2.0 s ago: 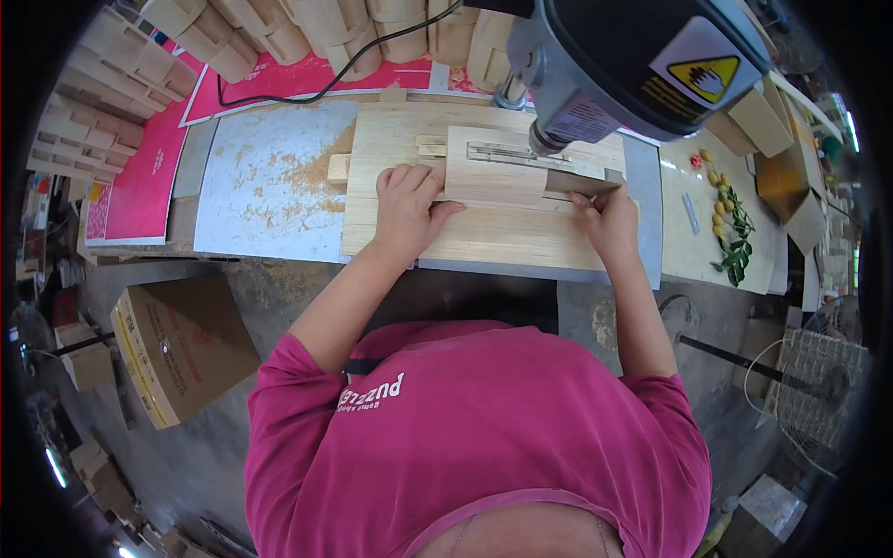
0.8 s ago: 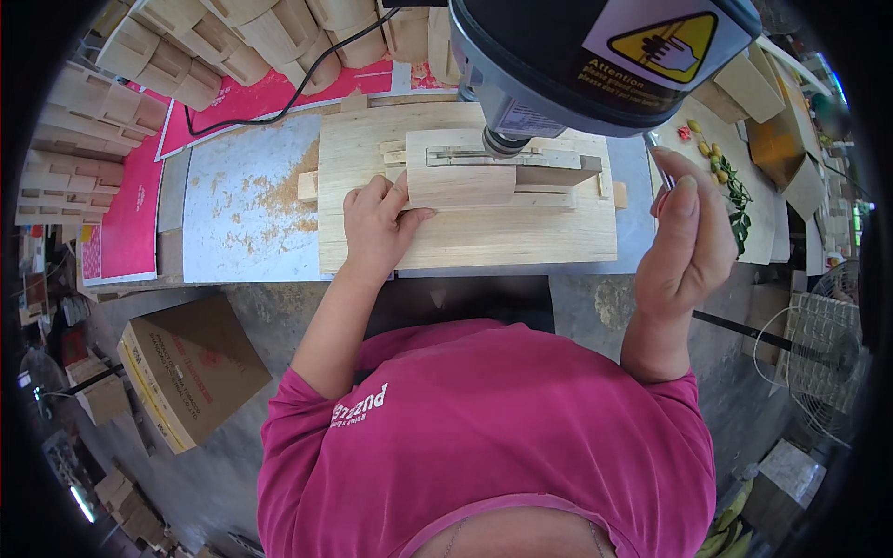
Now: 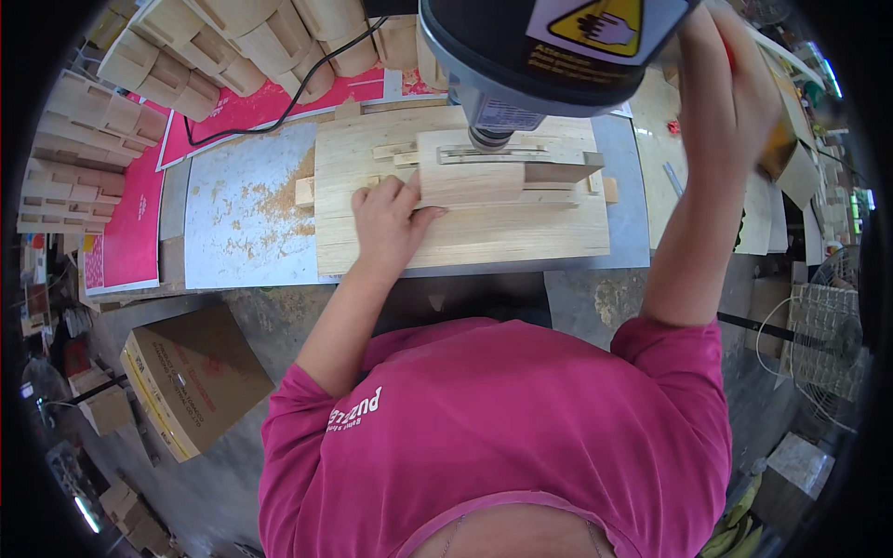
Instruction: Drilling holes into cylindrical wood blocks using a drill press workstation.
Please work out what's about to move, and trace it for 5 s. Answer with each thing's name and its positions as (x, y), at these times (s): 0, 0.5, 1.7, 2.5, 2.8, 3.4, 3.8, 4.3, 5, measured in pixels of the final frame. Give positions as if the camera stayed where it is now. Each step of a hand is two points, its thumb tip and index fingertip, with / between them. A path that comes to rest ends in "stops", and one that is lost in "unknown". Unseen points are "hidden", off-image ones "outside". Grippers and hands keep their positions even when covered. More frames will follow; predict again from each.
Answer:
grooved wooden cylinder: (472, 169) (494, 169) (505, 164) (263, 273) (170, 306) (175, 252) (186, 203) (182, 195) (182, 193)
wooden jig with metal guide: (558, 170) (576, 172) (578, 168) (492, 259) (451, 272) (493, 264) (486, 267) stops
left hand: (439, 212)/(425, 171) (460, 212)/(447, 169) (469, 210)/(449, 170) (246, 296)/(238, 283) (156, 337)/(166, 312) (181, 246)/(160, 254) (206, 204)/(177, 196) (201, 197)/(171, 187) outside/(201, 3)
right hand: (690, 16)/(671, 12) (694, 68)/(681, 67) outside (533, 236)/(529, 226) (470, 236)/(472, 233) (531, 234)/(526, 223) (521, 243)/(517, 231) (515, 245)/(513, 234) (509, 249)/(506, 241)

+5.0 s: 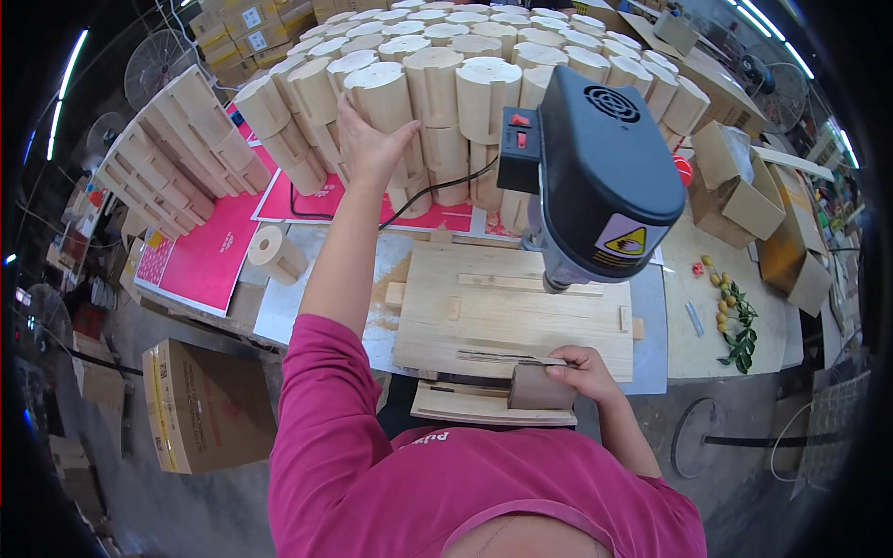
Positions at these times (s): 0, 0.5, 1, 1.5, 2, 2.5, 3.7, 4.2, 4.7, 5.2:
grooved wooden cylinder: (380, 98) (378, 168) (461, 349) (490, 355) (518, 355) (531, 314) (519, 307) (516, 307) (517, 306) (549, 307)
wooden jig with metal guide: (527, 385) (533, 396) (567, 356) (568, 360) (580, 360) (593, 320) (587, 310) (586, 309) (586, 309) (610, 310)
drill press feed lever with red knob: (681, 170) (681, 170) hidden hidden hidden hidden hidden (633, 313) (644, 300) (635, 300)
left hand: (411, 124)/(344, 98) (391, 205)/(336, 140) (431, 375)/(462, 317) (470, 381)/(495, 323) (498, 388)/(480, 352) (504, 344)/(494, 305) (486, 335)/(484, 303) (484, 336)/(482, 305) (485, 335)/(483, 304) (514, 337)/(510, 303)
right hand: (550, 371)/(547, 365) (561, 380)/(556, 368) (593, 363)/(595, 346) (593, 366)/(595, 345) (584, 368)/(614, 339) (597, 330)/(629, 303) (681, 168)/(680, 139) (629, 319)/(624, 308) (640, 311)/(637, 298) (689, 184)/(698, 196)

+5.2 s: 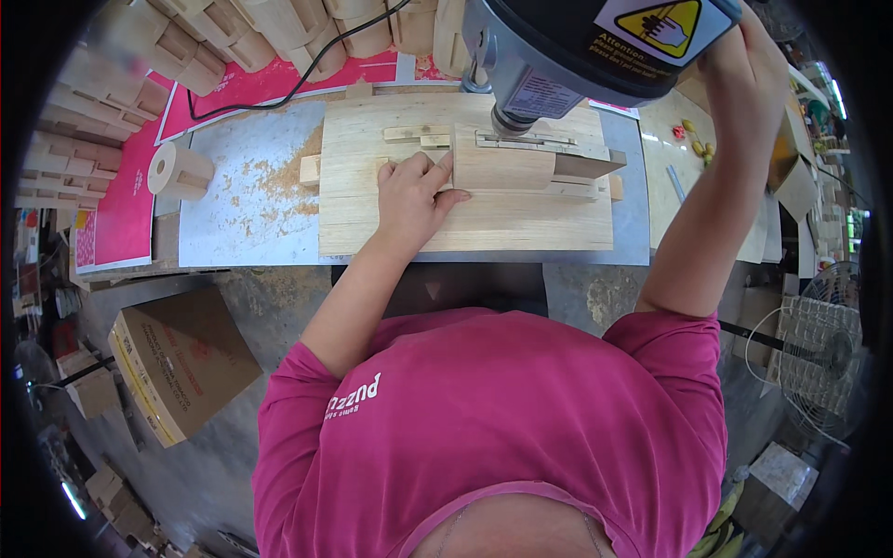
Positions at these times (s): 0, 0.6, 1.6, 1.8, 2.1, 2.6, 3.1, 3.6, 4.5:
grooved wooden cylinder: (504, 159) (505, 162) (471, 155) (451, 211) (271, 266) (332, 245) (402, 236) (424, 225) (439, 211)
wooden jig with metal guide: (583, 163) (571, 160) (554, 159) (542, 216) (483, 281) (506, 267) (536, 238) (540, 231) (550, 213)
drill press feed lever with red knob: (627, 150) (612, 151) outside outside outside hidden hidden hidden hidden
left hand: (464, 198)/(454, 157) (462, 197)/(454, 157) (449, 192)/(437, 174) (420, 242)/(404, 225) (223, 265)/(233, 252) (283, 238)/(293, 252) (361, 217)/(363, 244) (390, 214)/(392, 228) (422, 249)/(399, 210)
right hand: (695, 22)/(705, 41) (581, 169)/(585, 153) (561, 166)/(572, 132) (552, 221)/(555, 195) (499, 251)/(500, 247) (557, 266)/(558, 237) (583, 243)/(584, 219) (578, 238)/(580, 214) (582, 215)/(602, 195)

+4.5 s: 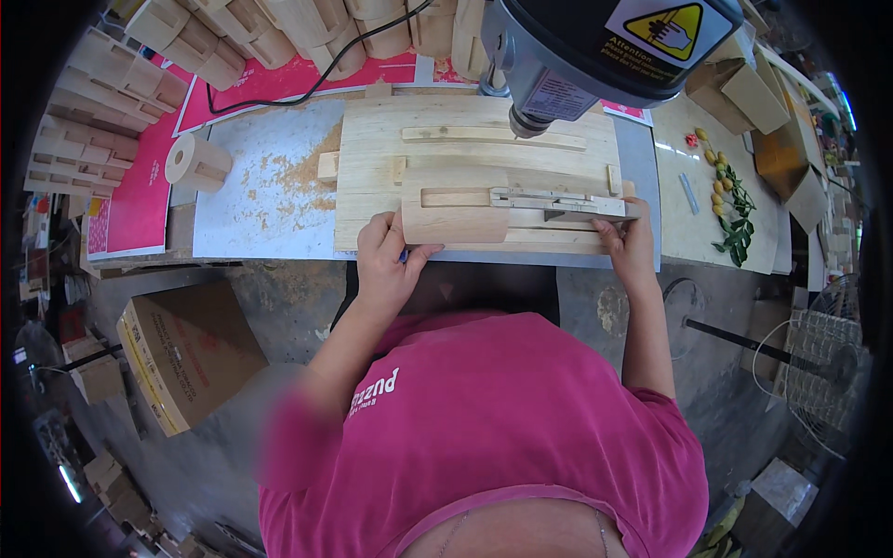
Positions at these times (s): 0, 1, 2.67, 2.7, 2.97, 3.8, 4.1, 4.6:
grooved wooden cylinder: (455, 211) (493, 196) (487, 187) (486, 187) (486, 187) (480, 194) (486, 281) (468, 323)
wooden jig with metal guide: (564, 216) (575, 203) (569, 208) (569, 208) (568, 209) (546, 215) (543, 295) (525, 332)
left hand: (437, 248)/(416, 208) (465, 238)/(447, 188) (451, 223)/(434, 203) (452, 223)/(432, 205) (456, 225)/(429, 208) (463, 219)/(420, 167) (498, 331)/(515, 237) (498, 362)/(502, 295)
right hand: (595, 220)/(615, 200) (591, 212)/(610, 198) (589, 220)/(607, 203) (589, 220)/(607, 203) (588, 219)/(608, 211) (534, 220)/(552, 196) (539, 293)/(559, 271) (521, 343)/(539, 320)

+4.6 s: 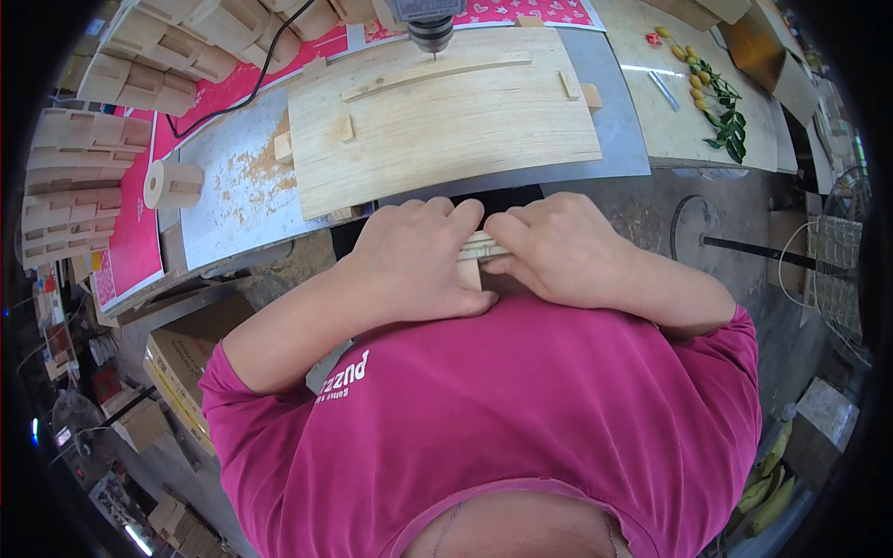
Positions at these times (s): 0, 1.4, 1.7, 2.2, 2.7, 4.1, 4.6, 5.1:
grooved wooden cylinder: (435, 258) (339, 305) (353, 319) (372, 277) (415, 265) (412, 254) (378, 207) (364, 204)
wooden jig with metal guide: (491, 251) (638, 117) stops
small metal strip with holes: (664, 91) (664, 91) (651, 90) (761, 107) (483, 221) (415, 260) (411, 212) (400, 210)
left hand: (477, 294)/(466, 222) (308, 284)/(341, 267) (318, 313)/(344, 289) (344, 306)/(352, 247) (419, 311)/(395, 229) (411, 306)/(380, 223) (417, 256)/(327, 196) (411, 246)/(312, 197)
right hand: (496, 267)/(510, 238) (656, 104)/(663, 101) (658, 107)/(671, 107) (752, 135)/(752, 132) (521, 217)/(517, 186) (485, 261)/(456, 220) (446, 217)/(423, 156) (437, 206)/(398, 156)

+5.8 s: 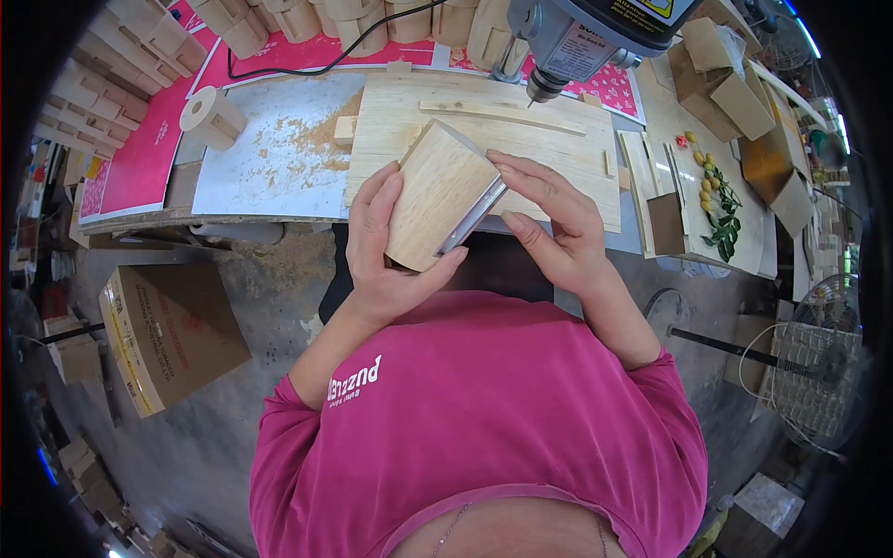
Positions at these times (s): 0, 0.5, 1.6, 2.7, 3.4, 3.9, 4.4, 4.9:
grooved wooden cylinder: (442, 197) (442, 201) (461, 207) (467, 208) (468, 241) (471, 273) (476, 279) (470, 264)
small metal strip with holes: (473, 216) (480, 233) (480, 240) (503, 232) (476, 262) (475, 275) (480, 278) (513, 293)
left hand: (454, 248)/(401, 172) (453, 257)/(398, 200) (466, 275)/(414, 184) (475, 261)/(423, 171) (477, 261)/(443, 183) (475, 260)/(469, 238) (477, 316)/(468, 243) (471, 310)/(463, 243)
right hand: (507, 218)/(497, 173) (497, 231)/(504, 190) (491, 221)/(493, 160) (513, 238)/(502, 162) (475, 257)/(477, 198) (476, 242)/(472, 219) (490, 265)/(482, 234) (521, 285)/(524, 265)

